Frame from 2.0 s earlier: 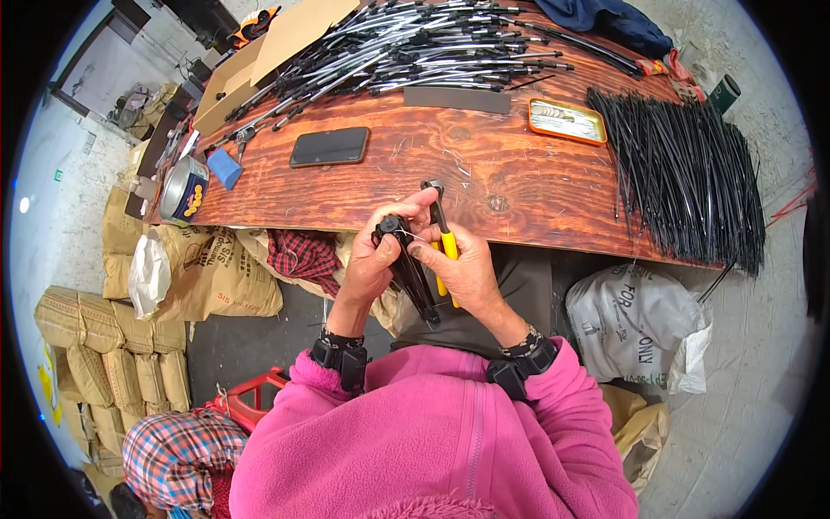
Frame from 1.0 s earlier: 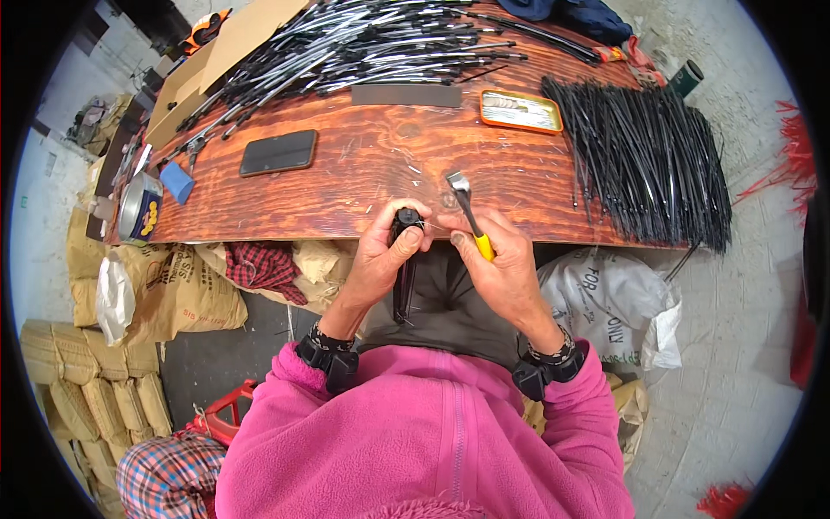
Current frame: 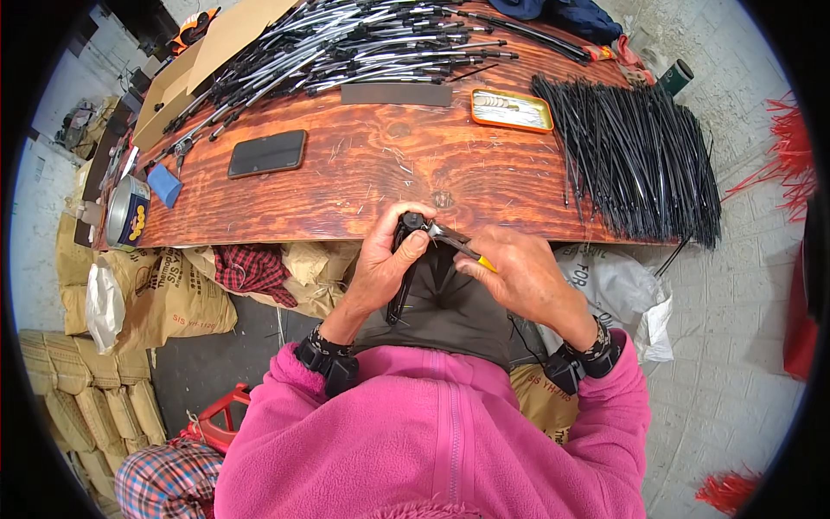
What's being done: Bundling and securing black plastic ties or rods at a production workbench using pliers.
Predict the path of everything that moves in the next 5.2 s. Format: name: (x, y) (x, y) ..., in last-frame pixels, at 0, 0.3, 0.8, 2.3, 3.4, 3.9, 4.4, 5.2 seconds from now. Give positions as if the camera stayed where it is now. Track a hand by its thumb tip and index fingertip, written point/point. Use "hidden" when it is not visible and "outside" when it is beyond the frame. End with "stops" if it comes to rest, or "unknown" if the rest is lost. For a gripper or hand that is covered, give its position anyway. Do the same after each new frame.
yellow-handled end-cutting pliers: (477, 257) (491, 284) (483, 255) (487, 283) (489, 253) (484, 261) (508, 188) (517, 195)
black umbrella rib bundle with shaft: (405, 266) (407, 273) (406, 269) (410, 280) (411, 274) (415, 276) (362, 254) (409, 338)
left hand: (427, 235)/(430, 215) (433, 251)/(436, 232) (430, 237)/(433, 220) (439, 257)/(445, 232) (434, 247)/(438, 229) (440, 249)/(443, 229) (299, 177)/(315, 169) (380, 185)/(387, 197)
right hand: (473, 263)/(472, 251) (467, 288)/(486, 293) (475, 272)/(493, 254) (491, 271)/(475, 297) (498, 256)/(513, 272) (484, 266)/(502, 273) (508, 196)/(523, 182) (412, 355)/(438, 320)

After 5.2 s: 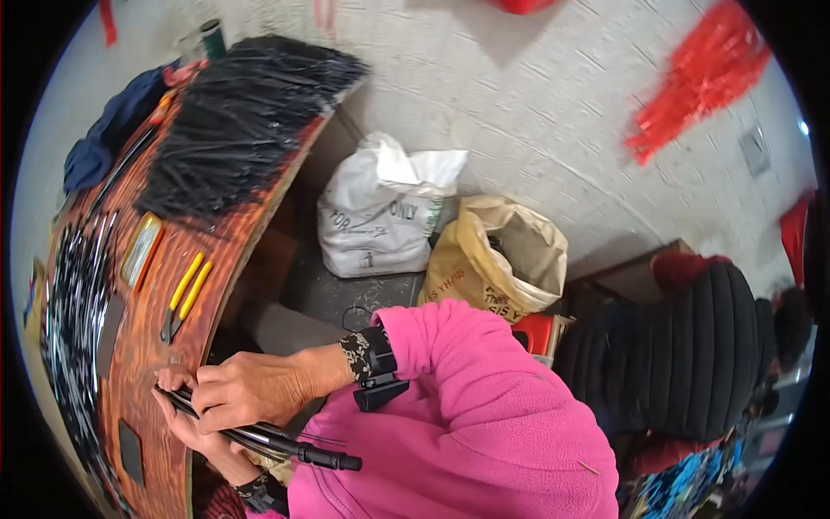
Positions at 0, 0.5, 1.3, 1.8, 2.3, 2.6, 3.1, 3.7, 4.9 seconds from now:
black umbrella rib bundle with shaft: (257, 433) (290, 390) (227, 407) (223, 408) (226, 403) (222, 406) (222, 416) (221, 415) (243, 367)
left hand: (155, 390)/(165, 390) (238, 396)/(257, 385) (221, 419)/(214, 406) (203, 418)/(199, 400) (198, 414)/(189, 401) (217, 417)/(194, 405) (216, 422)/(199, 410) (214, 417)/(197, 406) (222, 369)/(215, 370)
right hand: (246, 448)/(217, 422) (281, 406)/(259, 402) (246, 428)/(245, 401) (245, 420)/(241, 396) (248, 419)/(242, 396) (242, 421)/(236, 396) (228, 411)/(224, 400) (226, 409)/(222, 400) (239, 370)/(237, 361)

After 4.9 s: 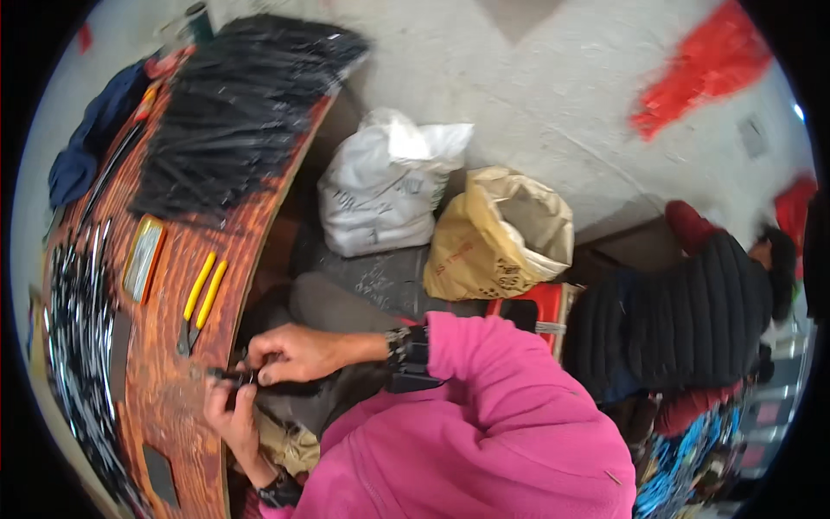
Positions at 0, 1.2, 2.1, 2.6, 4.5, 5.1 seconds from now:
black umbrella rib bundle with shaft: (270, 381) (285, 437) (264, 438) (250, 437) stops
left hand: (247, 386)/(239, 387) (255, 450)/(253, 431) (241, 451)/(230, 437) (231, 449)/(223, 437) stops
right hand: (267, 386)/(263, 375) (284, 436)/(280, 420) (271, 438)/(260, 419) (256, 429)/(243, 417) stops

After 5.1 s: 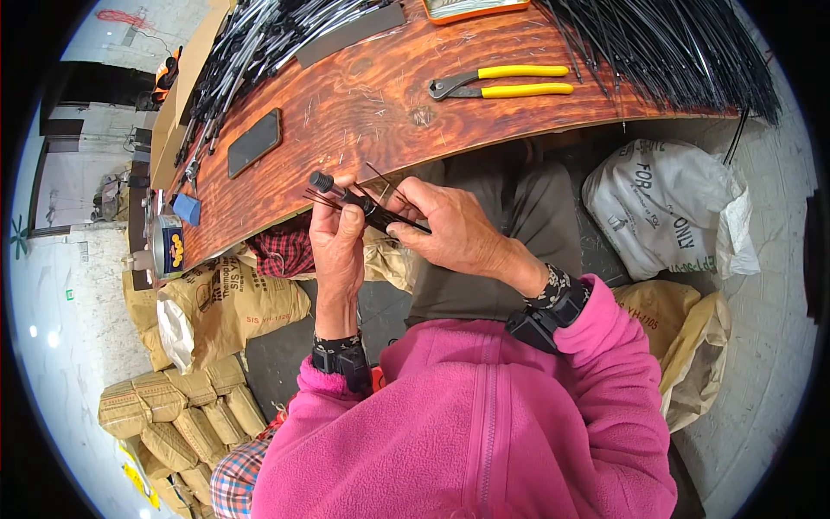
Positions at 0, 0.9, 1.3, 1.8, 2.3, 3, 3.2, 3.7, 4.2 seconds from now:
black umbrella rib bundle with shaft: (383, 218) (380, 213) (383, 212) (385, 212) (385, 217) (390, 214) (390, 215) (395, 224) (398, 225)

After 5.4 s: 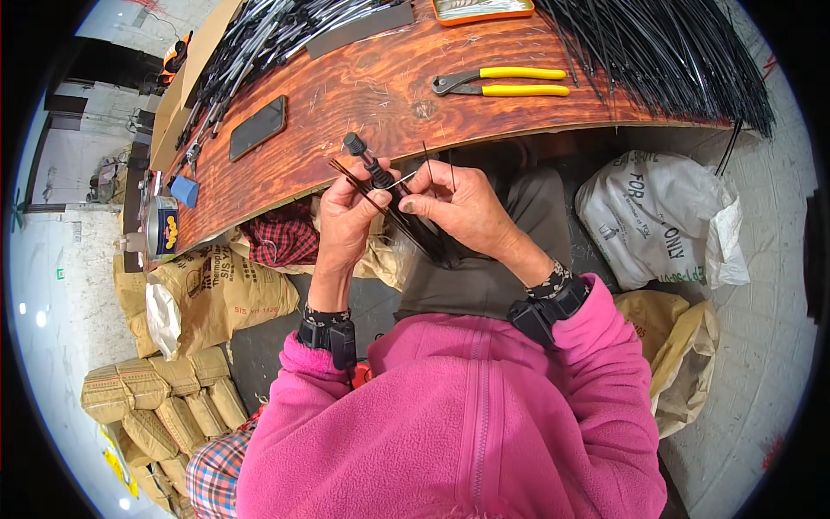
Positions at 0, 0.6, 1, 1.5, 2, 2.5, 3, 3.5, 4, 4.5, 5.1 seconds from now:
black umbrella rib bundle with shaft: (399, 206) (403, 195) (414, 190) (408, 203) (399, 204) (396, 208) (393, 219) (362, 225) (416, 188) (432, 188) (432, 192)
left hand: (381, 193)/(377, 162) (394, 189)/(393, 159) (406, 180)/(407, 152) (397, 197)/(394, 171) (386, 199)/(381, 172) (378, 198)/(379, 173) (378, 216)/(378, 186) (345, 228)/(349, 199) (401, 178)/(394, 155) (428, 180)/(425, 153) (426, 183)/(425, 158)
right hand: (406, 206)/(414, 199) (414, 197)/(424, 195) (427, 188)/(435, 188) (422, 204)/(426, 200) (415, 206)/(414, 198) (409, 200)/(409, 196) (401, 212)/(403, 203) (377, 225)/(389, 218) (426, 194)/(430, 180) (448, 188)/(444, 177) (448, 196)/(446, 183)

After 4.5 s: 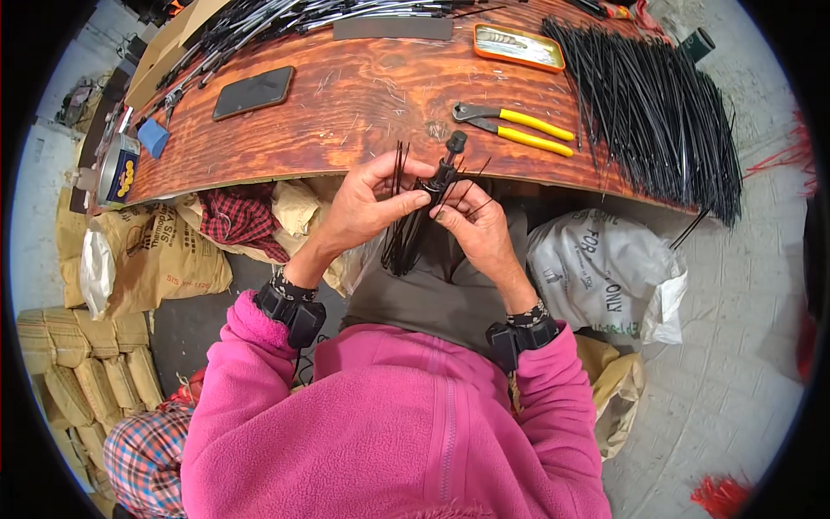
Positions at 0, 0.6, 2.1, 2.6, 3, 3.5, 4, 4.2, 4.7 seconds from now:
left hand: (424, 200)/(427, 172) (421, 201)/(426, 177) (432, 208)/(440, 178) (437, 204)/(445, 168) (434, 196)/(438, 169) (424, 198)/(431, 176) (425, 191)/(431, 167) (423, 195)/(428, 173) (426, 197)/(430, 163)

